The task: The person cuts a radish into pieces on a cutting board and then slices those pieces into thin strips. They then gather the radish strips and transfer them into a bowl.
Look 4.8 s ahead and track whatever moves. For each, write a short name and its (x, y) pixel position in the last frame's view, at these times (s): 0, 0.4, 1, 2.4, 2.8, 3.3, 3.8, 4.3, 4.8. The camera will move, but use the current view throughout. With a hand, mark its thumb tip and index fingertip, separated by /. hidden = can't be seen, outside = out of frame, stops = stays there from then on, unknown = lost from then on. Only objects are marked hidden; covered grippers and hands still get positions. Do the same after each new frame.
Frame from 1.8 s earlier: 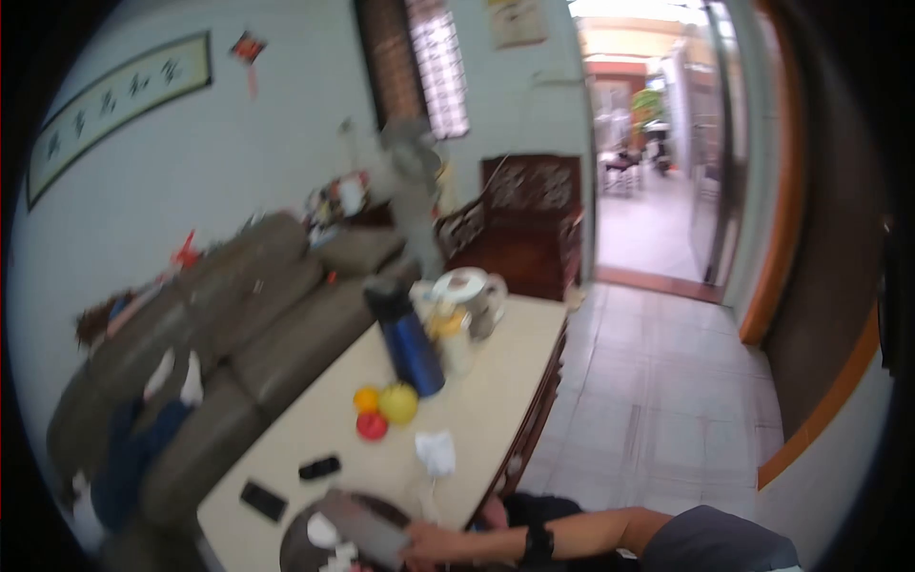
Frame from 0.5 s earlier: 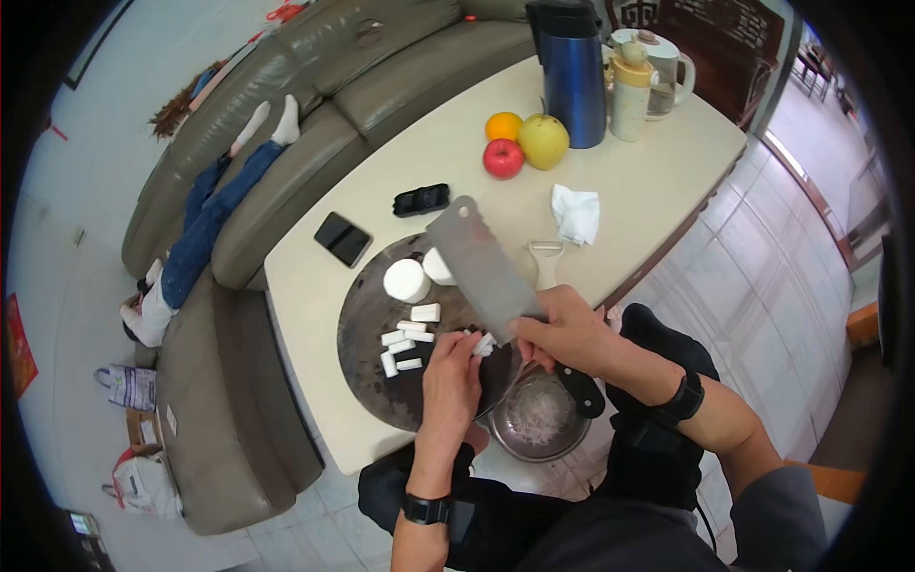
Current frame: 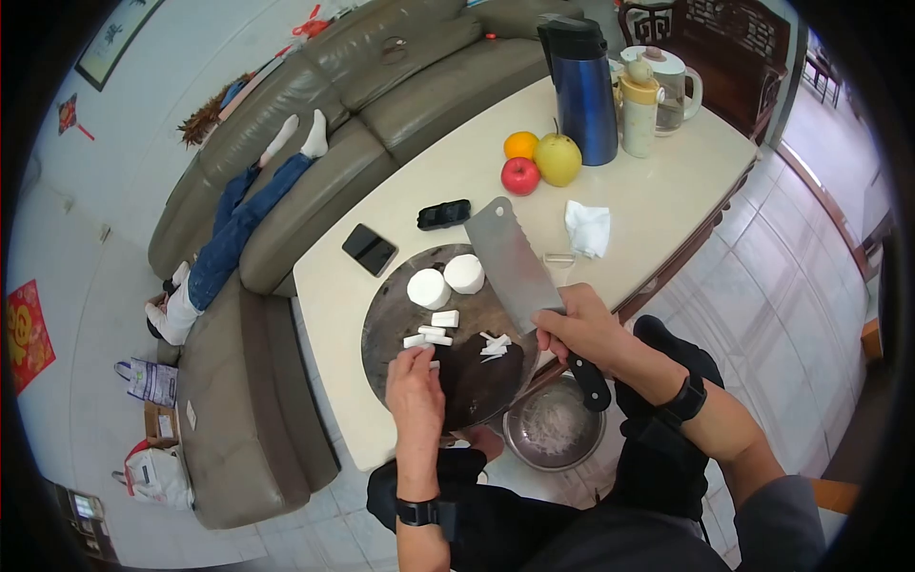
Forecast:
steel cleaver with black handle: (518, 272) (515, 274) (476, 395) (471, 387) (477, 396) (469, 389) (477, 400) (467, 385) (477, 398)
white radish block: (433, 365) (447, 360) (471, 392) (477, 387) (474, 400) (476, 396) (474, 402) (473, 394) (474, 402)
left hand: (435, 370)/(434, 351) (444, 371)/(444, 361) (474, 414)/(472, 401) (471, 419)/(473, 404) stops
right hand: (539, 319)/(544, 339) (538, 325)/(548, 345) (551, 418)/(547, 401) (543, 405)/(543, 390) (548, 407)/(550, 393) (537, 406)/(535, 390) (551, 412)/(553, 400) (530, 407)/(531, 392) (548, 413)/(555, 405)

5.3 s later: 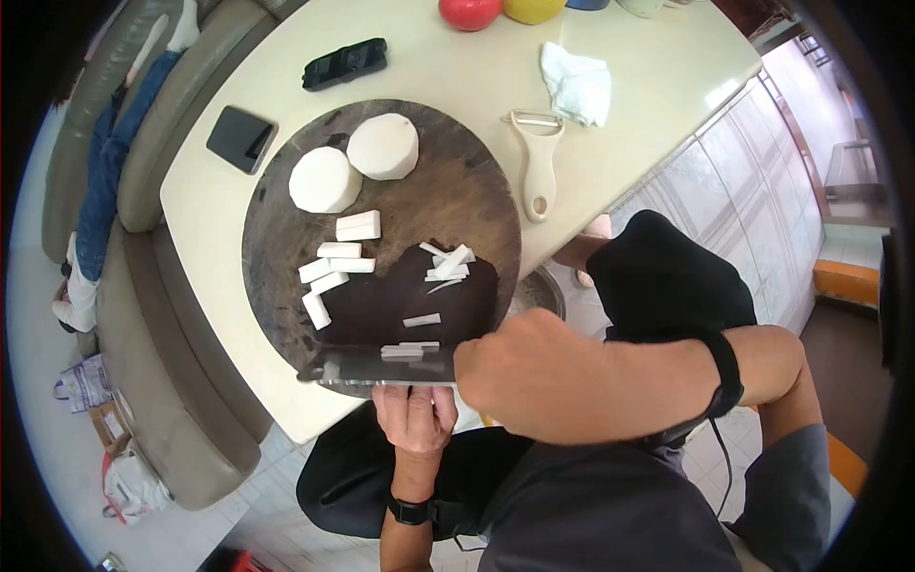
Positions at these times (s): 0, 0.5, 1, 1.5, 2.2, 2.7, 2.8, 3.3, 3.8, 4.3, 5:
steel cleaver with black handle: (393, 366) (426, 363) (423, 367) (405, 362) (399, 286) (403, 286) (408, 284) (478, 207) (509, 184) (505, 191) (438, 374)
left hand: (430, 373)/(425, 364) (427, 374)/(425, 365) (429, 373)/(425, 368) (426, 375)/(425, 363) (358, 357)/(363, 322) (355, 307)/(357, 275) (349, 312)/(349, 286) (389, 358)/(384, 340) (424, 314)/(420, 288) (396, 312)/(393, 292) (419, 389)/(426, 369)
right hand: (497, 394)/(491, 372) (555, 382)/(546, 372) (550, 388)/(547, 374) (519, 385)/(514, 369) (506, 333)/(539, 348) (490, 356)/(511, 370) (504, 354)/(521, 368) (536, 297)/(545, 321) (563, 286)/(568, 310) (561, 297)/(572, 320) (566, 400)/(557, 380)

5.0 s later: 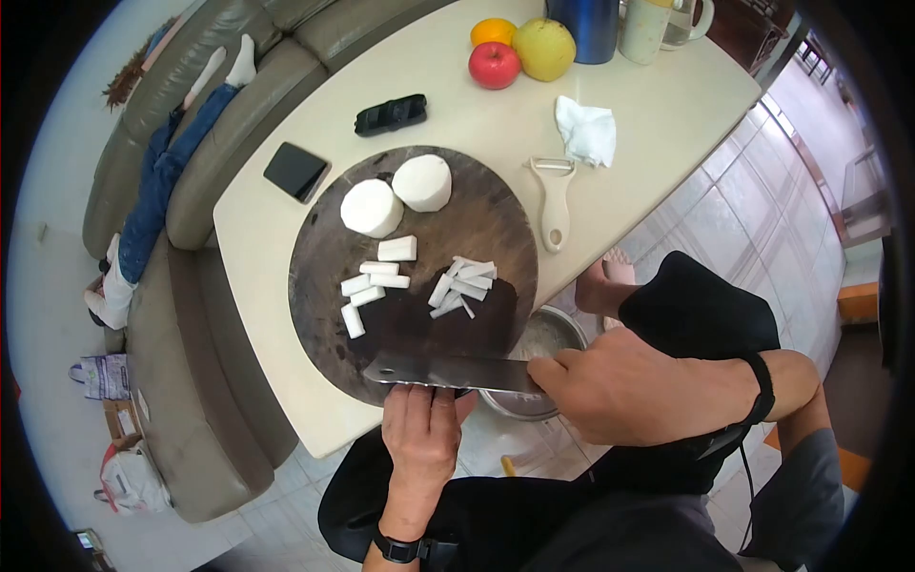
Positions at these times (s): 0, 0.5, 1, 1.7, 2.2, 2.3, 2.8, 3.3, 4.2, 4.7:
steel cleaver with black handle: (457, 372) (459, 383) (435, 377) (438, 381) (452, 384) (451, 385) (441, 380) (430, 382) (464, 288) (452, 331)
left hand: (440, 398)/(447, 375) (452, 405)/(452, 388) (451, 405)/(451, 387) (452, 408)/(451, 390) (452, 406)/(450, 392) (452, 405)/(450, 389) (450, 402)/(447, 389) (449, 403)/(446, 388) (462, 413)/(459, 396) (402, 361)/(431, 323)
right hand: (577, 402)/(568, 381) (568, 409)/(568, 385) (547, 409)/(536, 379) (547, 411)/(541, 387) (561, 408)/(566, 393) (558, 409)/(564, 394) (554, 408)/(552, 392) (545, 409)/(536, 397) (566, 359)/(601, 385) (543, 388)/(558, 405)

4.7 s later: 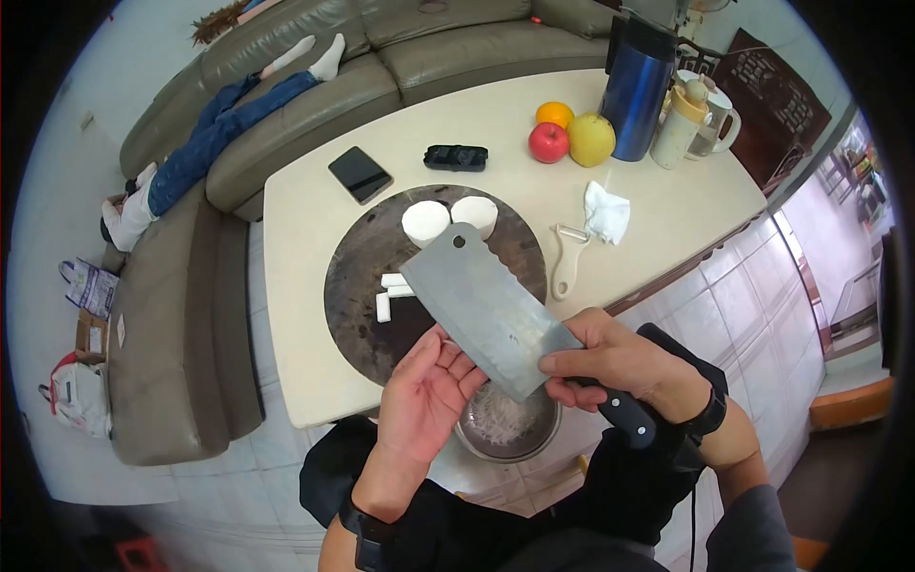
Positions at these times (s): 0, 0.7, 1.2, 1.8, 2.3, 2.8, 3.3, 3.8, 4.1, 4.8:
steel cleaver with black handle: (489, 313) (560, 269) (558, 279) (551, 275) (539, 281) (495, 325) (476, 373) (476, 369) (457, 367) (450, 366)
left hand: (437, 334)/(465, 314) (501, 411)/(514, 393) (513, 411)/(520, 396) (461, 334)/(463, 317) (451, 343)/(457, 336) (456, 380)/(463, 354) (466, 400)/(465, 374) (461, 415)/(465, 387) (464, 412)/(469, 380) (466, 412)/(468, 388)
right hand: (546, 368)/(553, 387) (598, 325)/(596, 345) (593, 336)/(595, 355) (591, 337)/(603, 367) (583, 345)/(594, 370) (571, 375)/(576, 371) (570, 387)/(566, 369) (565, 379)/(564, 356) (549, 385)/(547, 363) (541, 383)/(541, 365)

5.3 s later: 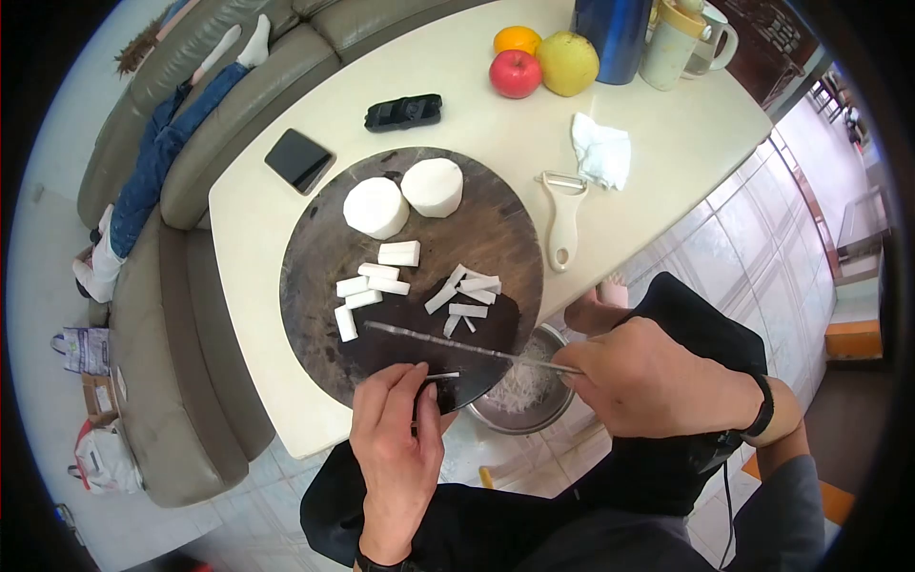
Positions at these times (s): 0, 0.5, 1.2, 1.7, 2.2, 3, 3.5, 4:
steel cleaver with black handle: (475, 349) (518, 316) (514, 342) (525, 337) (544, 356) (561, 331) (548, 308) (521, 335)
thin radish slice: (442, 376) (448, 373) (456, 369) hidden hidden (506, 445) hidden hidden
thin radish slice: (452, 326) (452, 326) (452, 326) (452, 326) (452, 326) (452, 326) (452, 326) (449, 347)
left hand: (424, 392)/(423, 371) (480, 339)/(469, 332) (427, 389)/(432, 364) (485, 412)/(494, 404) (504, 407)/(495, 365) (543, 429)/(543, 419) (451, 356)/(441, 336) (432, 345)/(435, 339)
right hand: (593, 391)/(580, 375) (625, 362)/(624, 351) (628, 377)/(624, 361) (636, 374)/(635, 360) (642, 397)/(632, 389) (649, 388)/(653, 383) (643, 372)/(641, 364) (623, 385)/(617, 371)

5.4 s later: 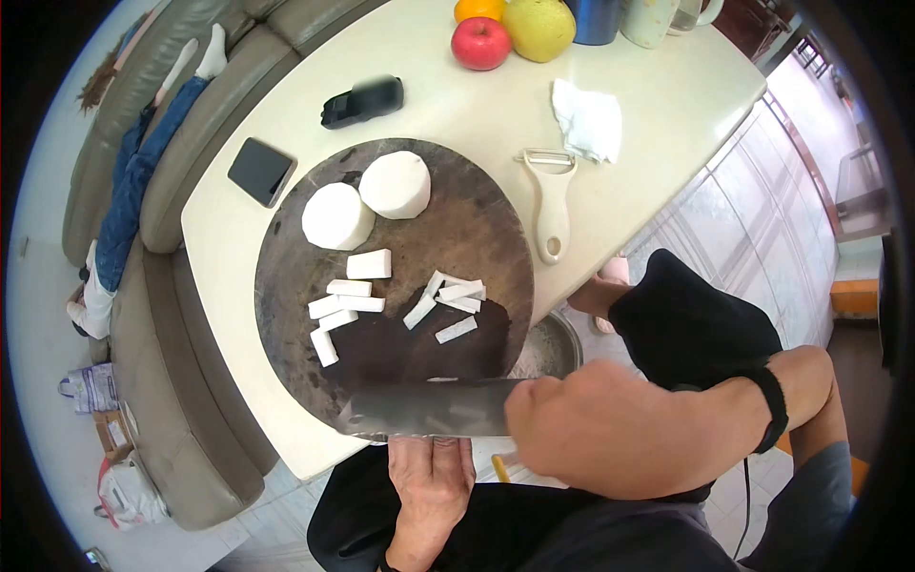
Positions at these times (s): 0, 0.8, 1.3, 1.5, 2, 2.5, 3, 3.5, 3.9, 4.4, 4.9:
steel cleaver with black handle: (432, 409) (435, 404) (423, 411) (426, 405) (460, 387) (508, 393) (518, 418) (563, 378) (561, 377) (582, 313) (498, 349)
thin radish slice: (443, 379) (442, 382) (438, 385) (435, 383) (455, 406) (457, 417) (459, 430) (520, 414) (537, 423) hidden hidden
thin radish slice: (456, 330) (456, 330) (456, 330) (456, 330) (456, 330) (456, 330) (456, 330) (456, 330) (456, 330) (456, 330) (457, 377)
left hand: (460, 435)/(451, 408) (455, 431)/(451, 410) (458, 431)/(454, 407) (451, 433)/(441, 413) (464, 435)/(448, 409) (450, 435)/(446, 429) (450, 435)/(455, 417) (524, 434)/(527, 423) (532, 423)/(532, 414) (490, 398)/(492, 379) (436, 387)/(440, 376)
right hand: (558, 437)/(553, 416) (566, 435)/(570, 413) (550, 440)/(544, 415) (550, 434)/(547, 415) (587, 434)/(597, 417) (616, 441)/(639, 452) (606, 458)/(629, 469) (635, 430)/(646, 443) (637, 429)/(648, 437) (655, 401)/(675, 429) (602, 417)/(608, 407)

